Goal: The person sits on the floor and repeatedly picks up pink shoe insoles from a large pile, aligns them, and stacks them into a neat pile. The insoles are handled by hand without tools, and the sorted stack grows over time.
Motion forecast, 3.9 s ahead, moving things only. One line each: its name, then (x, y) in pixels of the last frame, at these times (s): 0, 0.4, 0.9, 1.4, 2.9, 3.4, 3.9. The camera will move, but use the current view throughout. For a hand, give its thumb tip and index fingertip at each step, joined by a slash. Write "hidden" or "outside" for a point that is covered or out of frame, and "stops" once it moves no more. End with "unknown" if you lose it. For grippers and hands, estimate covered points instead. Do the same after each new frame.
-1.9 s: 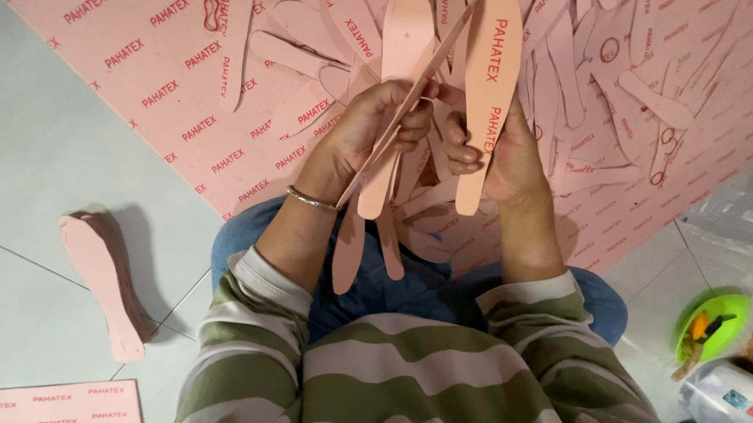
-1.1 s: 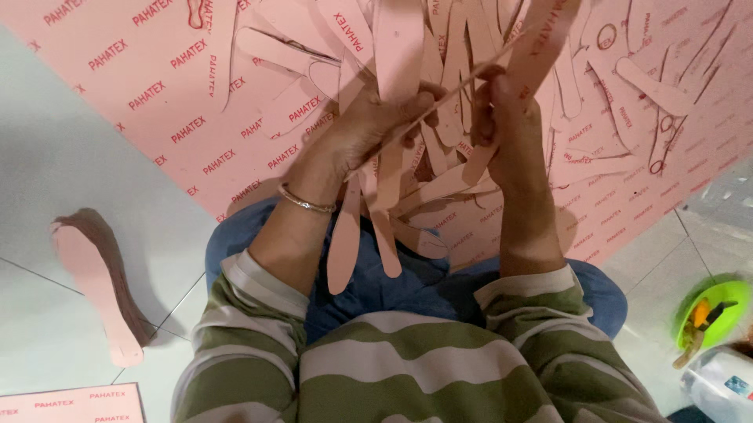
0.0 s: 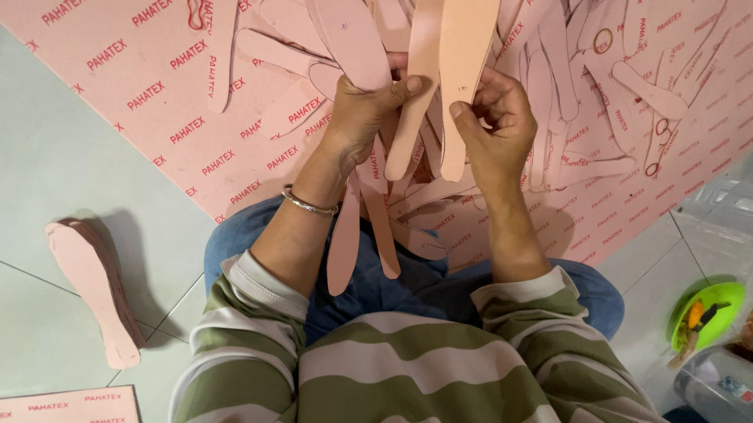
bundle of pink insoles: (365, 59) (371, 61) (398, 80) (401, 77) (322, 71) (325, 68) (362, 63)
pink insole with red print: (462, 65) (449, 64) (439, 93) (444, 84) hidden hidden hidden
pink insole: hidden hidden hidden hidden (483, 55) (518, 52) hidden
left hand: (415, 80)/(415, 62) (424, 88)/(423, 72) (404, 69)/(427, 65) (402, 67)/(422, 60) (341, 40)/(337, 31) (353, 47)/(353, 28) (394, 63)/(387, 66)
right hand: (456, 102)/(477, 72) (450, 103)/(462, 70) (422, 125)/(437, 67) (423, 124)/(445, 67) (471, 93)/(501, 52) (511, 87)/(513, 82) (448, 99)/(463, 69)

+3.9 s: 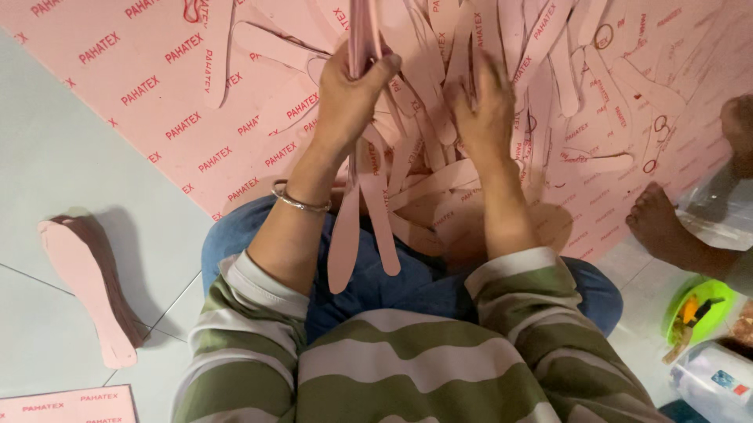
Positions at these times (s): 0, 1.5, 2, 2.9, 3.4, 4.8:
bundle of pink insoles: (361, 59) (355, 66) (358, 56) (381, 59) (387, 77) (434, 137)
pink insole: hidden (465, 64) (414, 66) (421, 88) (428, 92) hidden
left hand: (394, 58)/(386, 62) (384, 51)/(407, 49) (394, 51)/(394, 70) (424, 80)/(414, 80) (411, 57)/(420, 75) (450, 137)/(450, 111)
right hand: (448, 96)/(463, 65) (500, 96)/(492, 72) (442, 112)/(438, 90) (434, 109)/(457, 62) (440, 126)/(427, 87) (396, 128)/(414, 94)

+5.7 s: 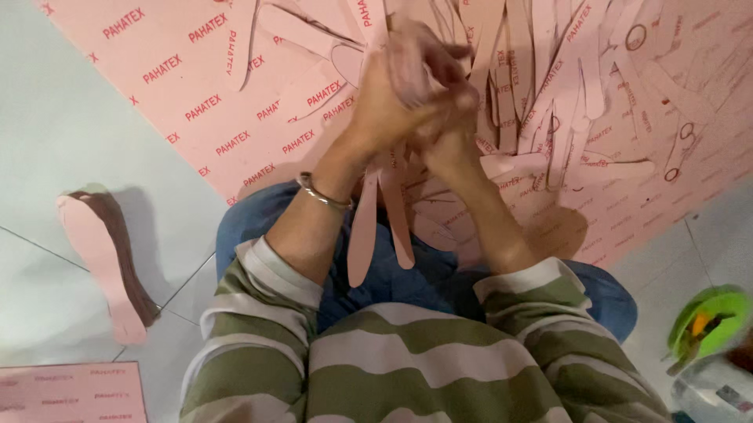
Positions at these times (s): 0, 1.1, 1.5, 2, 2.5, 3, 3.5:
bundle of pink insoles: (421, 80) (305, 46) (305, 44) (304, 44) (297, 36) (280, 28) (293, 37)
pink insole with red print: hidden hidden (456, 183) (435, 242) stops
left hand: (454, 96)/(436, 74) outside/(304, 25) outside/(300, 21) outside/(303, 18) outside/(302, 8) outside outside/(284, 10)
right hand: (406, 135)/(421, 100) (428, 122)/(478, 63) (504, 100)/(555, 36) (440, 116)/(488, 43) (420, 76)/(455, 14) (539, 66)/(541, 32) (523, 116)/(558, 81)

